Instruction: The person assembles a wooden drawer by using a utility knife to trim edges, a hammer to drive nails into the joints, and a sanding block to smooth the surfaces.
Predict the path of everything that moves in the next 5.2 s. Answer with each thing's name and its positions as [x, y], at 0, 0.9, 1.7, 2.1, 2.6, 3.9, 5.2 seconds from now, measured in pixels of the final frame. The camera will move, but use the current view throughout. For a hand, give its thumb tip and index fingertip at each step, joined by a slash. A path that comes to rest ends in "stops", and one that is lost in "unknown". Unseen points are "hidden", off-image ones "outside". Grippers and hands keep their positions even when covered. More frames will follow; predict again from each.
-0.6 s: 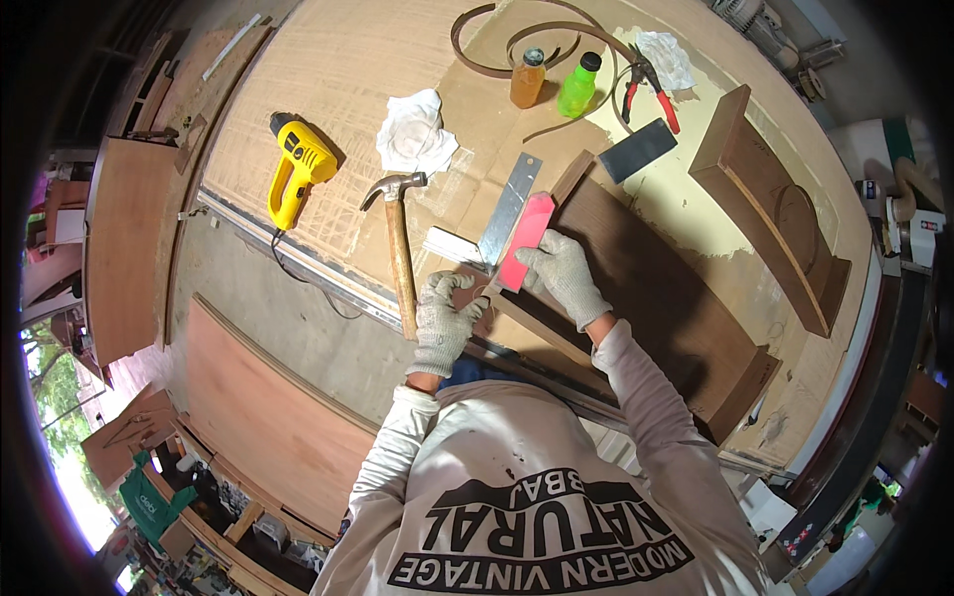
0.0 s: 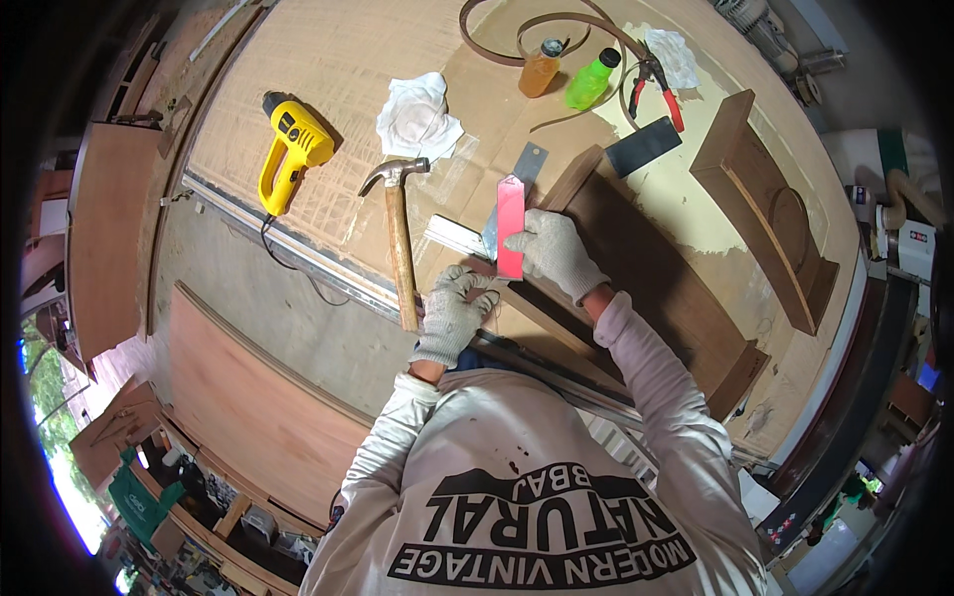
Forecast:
red-handled trimming blade: [510, 228] [568, 209] [592, 359] [562, 384] [562, 394] hidden [468, 379]
left hand: [492, 300]/[486, 283] [489, 293]/[482, 271] [442, 220]/[434, 211] [423, 279]/[424, 257] [488, 316]/[472, 301] [495, 265]/[484, 281] [490, 287]/[525, 269]
right hand: [510, 240]/[518, 237] [558, 223]/[559, 227] [568, 359]/[573, 347] [543, 401]/[543, 377] [554, 416]/[543, 387] [526, 470]/[526, 453] [446, 396]/[448, 376]

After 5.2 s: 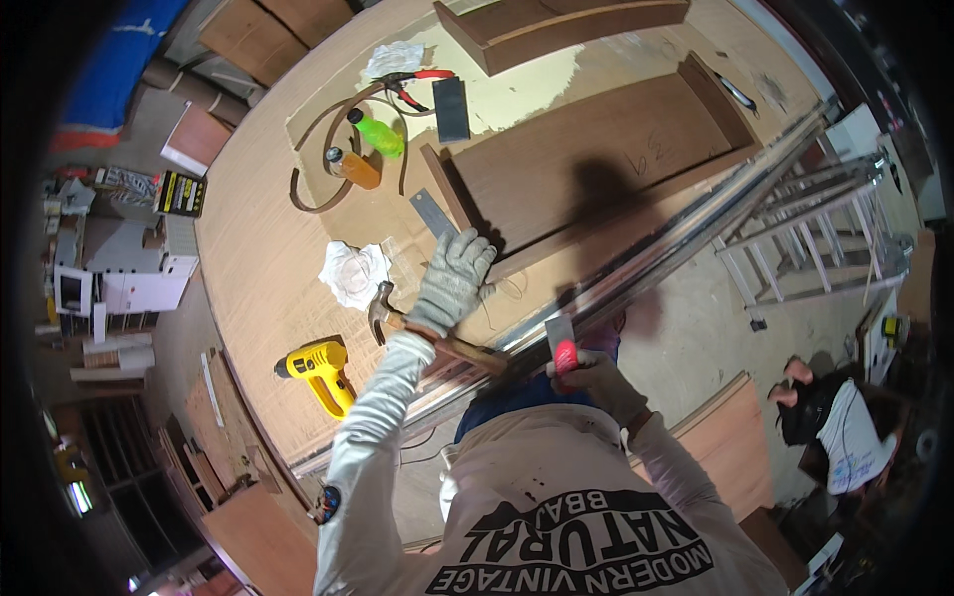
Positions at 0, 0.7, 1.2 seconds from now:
red-handled trimming blade: [563, 349] [536, 375] [503, 360]
right hand: [565, 377]/[552, 365] [531, 400]/[524, 385] [500, 385]/[496, 381]

